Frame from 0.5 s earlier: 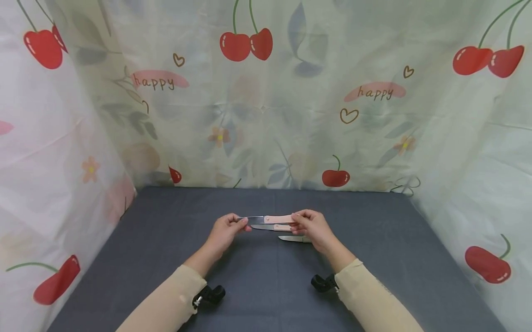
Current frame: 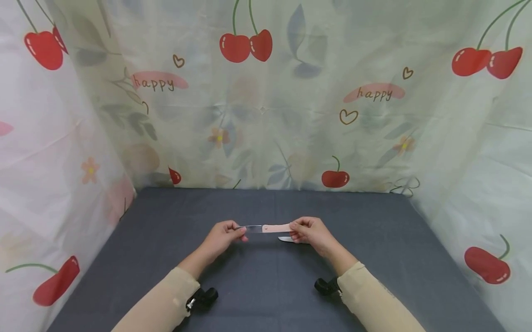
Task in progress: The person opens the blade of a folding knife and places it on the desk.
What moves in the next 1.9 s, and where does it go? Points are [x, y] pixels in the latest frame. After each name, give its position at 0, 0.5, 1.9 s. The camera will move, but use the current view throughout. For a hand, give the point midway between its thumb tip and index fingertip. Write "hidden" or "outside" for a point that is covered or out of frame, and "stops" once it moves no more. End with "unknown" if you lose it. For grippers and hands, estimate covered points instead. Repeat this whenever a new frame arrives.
pink-handled folding knife: [267, 229] [257, 232] [240, 238]
left hand: [245, 230] [235, 233] [220, 237]
right hand: [288, 224] [280, 229] [268, 233]

